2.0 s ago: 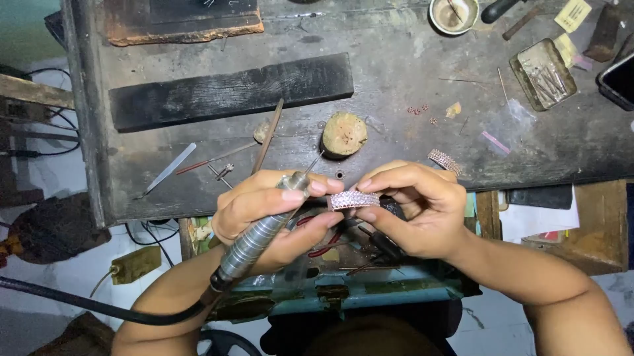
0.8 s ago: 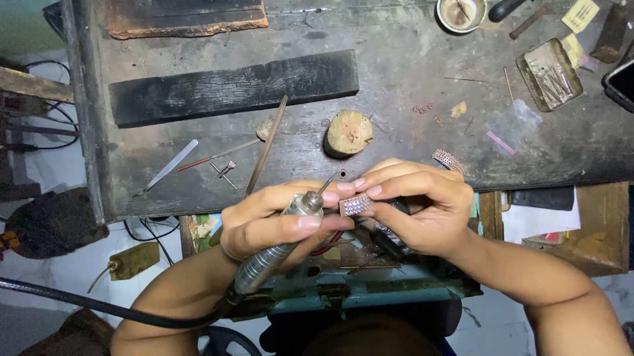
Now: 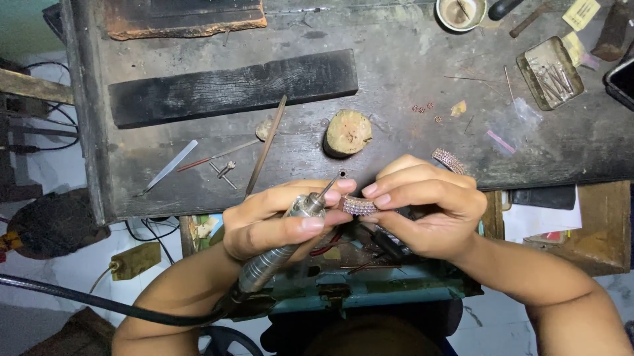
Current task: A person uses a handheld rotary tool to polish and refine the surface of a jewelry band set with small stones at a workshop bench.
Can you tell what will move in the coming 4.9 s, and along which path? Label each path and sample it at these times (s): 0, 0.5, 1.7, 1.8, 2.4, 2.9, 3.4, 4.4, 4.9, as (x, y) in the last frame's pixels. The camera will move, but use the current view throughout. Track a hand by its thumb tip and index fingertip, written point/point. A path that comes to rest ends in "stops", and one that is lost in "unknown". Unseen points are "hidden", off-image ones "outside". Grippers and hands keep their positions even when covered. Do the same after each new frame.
silver rotary tool handpiece with black flexible shaft: (276, 247) (277, 242) (284, 238) (285, 238) (285, 241) (247, 201) (231, 150) (206, 119) (196, 123)
curved jewelry band set with small stones: (361, 207) (365, 201) (369, 201) (369, 201) (372, 205) (370, 148) (354, 135) stops
left hand: (332, 240)/(313, 219) (339, 233)/(320, 210) (352, 214)/(330, 206) (353, 219)/(330, 209) (352, 222)/(331, 211) (291, 160)/(309, 162) (280, 118)/(269, 88) (246, 118)/(229, 137) (234, 117)/(220, 140)
right hand: (366, 212)/(377, 200) (363, 213)/(382, 197) (370, 226)/(379, 180) (367, 225)/(386, 179) (368, 240)/(389, 185) (374, 146)/(379, 136) (351, 138)/(348, 126) (347, 143)/(348, 127) (346, 141)/(348, 127)

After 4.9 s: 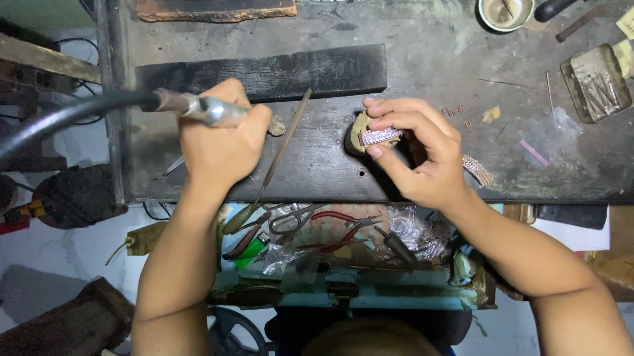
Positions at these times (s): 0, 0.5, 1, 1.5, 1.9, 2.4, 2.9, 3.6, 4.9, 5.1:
silver rotary tool handpiece with black flexible shaft: (219, 111) (209, 118) (292, 175) (288, 178) (288, 173) (287, 168) (298, 170) (325, 166) (278, 145) (282, 158)
left hand: (257, 107)/(242, 130) (255, 109)/(240, 134) (340, 162)/(337, 144) (341, 161)/(327, 152) (341, 158)/(327, 148) (342, 158)/(332, 144) (352, 148)/(317, 158) (377, 147)/(330, 161) (324, 150)/(312, 127) (323, 156)/(314, 144)
right hand: (370, 142)/(374, 127) (374, 142)/(375, 126) (373, 143)/(374, 131) (371, 142)/(375, 138) (371, 143)/(379, 137) (371, 145)/(381, 140) (369, 146)/(381, 141) (372, 146)/(381, 142) (371, 144)/(381, 136) (372, 146)/(384, 137)

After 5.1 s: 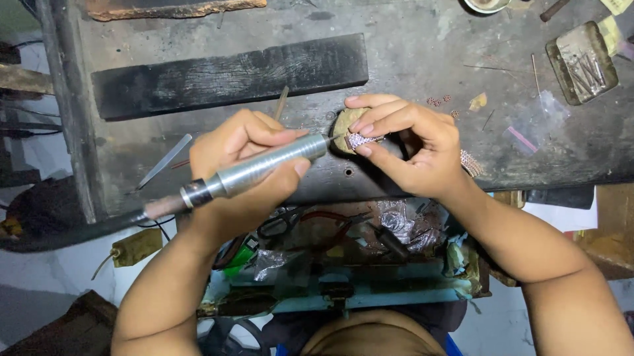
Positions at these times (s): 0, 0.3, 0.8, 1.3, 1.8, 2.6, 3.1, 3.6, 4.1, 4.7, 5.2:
silver rotary tool handpiece with black flexible shaft: (260, 167) (262, 170) (261, 167) (263, 164) (272, 156) (324, 153) (263, 166) (265, 155) (267, 154) (307, 145) (286, 153)
left hand: (305, 161)/(293, 149) (303, 161)/(287, 159) (299, 156)/(284, 154) (306, 151)/(289, 151) (326, 145)/(292, 151) (365, 147)/(312, 149) (316, 147)/(289, 159) (311, 138)/(292, 150) (314, 139)/(295, 150) (363, 133)/(308, 154) (346, 138)/(292, 157)

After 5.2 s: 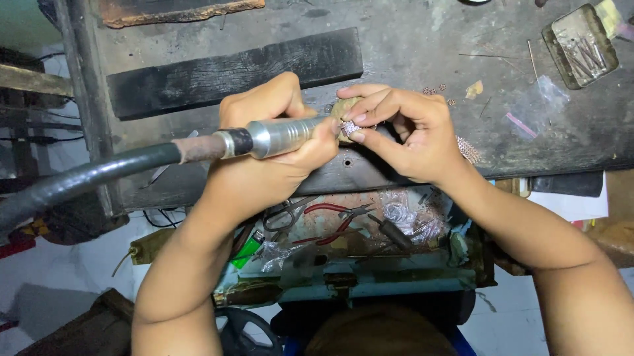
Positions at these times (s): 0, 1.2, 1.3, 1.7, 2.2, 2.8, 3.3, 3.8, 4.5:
silver rotary tool handpiece with black flexible shaft: (277, 136) (283, 159) (280, 164) (269, 158) (270, 157) (271, 157) (281, 156) (297, 164) (265, 152)
left hand: (335, 122)/(283, 139) (330, 135)/(288, 148) (328, 136)/(287, 155) (314, 136)/(285, 149) (315, 135)/(291, 146) (315, 134)/(294, 144) (331, 134)/(293, 152) (345, 136)/(299, 155) (312, 130)/(285, 146)

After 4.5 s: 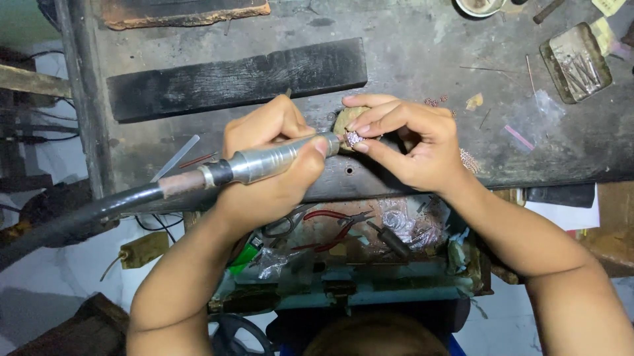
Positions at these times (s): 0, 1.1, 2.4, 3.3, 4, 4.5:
silver rotary tool handpiece with black flexible shaft: (272, 160) (296, 162) (268, 163) (278, 161) (301, 154) (310, 158)
curved jewelry band set with small stones: (355, 138) (357, 138) (356, 136) (358, 137) (372, 131) (375, 130)
left hand: (321, 139)/(293, 154) (344, 142)/(297, 155) (320, 136)/(290, 154) (328, 137)/(294, 155) (350, 136)/(303, 149) (354, 134)/(305, 147)
right hand: (354, 144)/(365, 136) (356, 142)/(367, 136) (354, 142)/(368, 135) (356, 142)/(368, 136) (359, 141)/(369, 122) (359, 140)/(368, 120)

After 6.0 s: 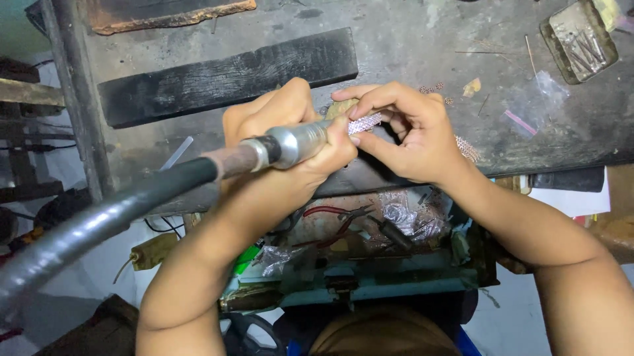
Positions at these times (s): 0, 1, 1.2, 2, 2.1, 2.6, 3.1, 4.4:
silver rotary tool handpiece with black flexible shaft: (293, 144) (290, 177) (235, 180) (222, 94) (230, 132) (261, 141) (261, 137) (265, 145)
left hand: (343, 123)/(294, 148) (335, 140)/(282, 170) (293, 149)/(279, 161) (208, 92)/(129, 37) (174, 186)/(198, 84) (217, 174)/(251, 122) (221, 166)/(251, 120) (305, 127)/(289, 152)

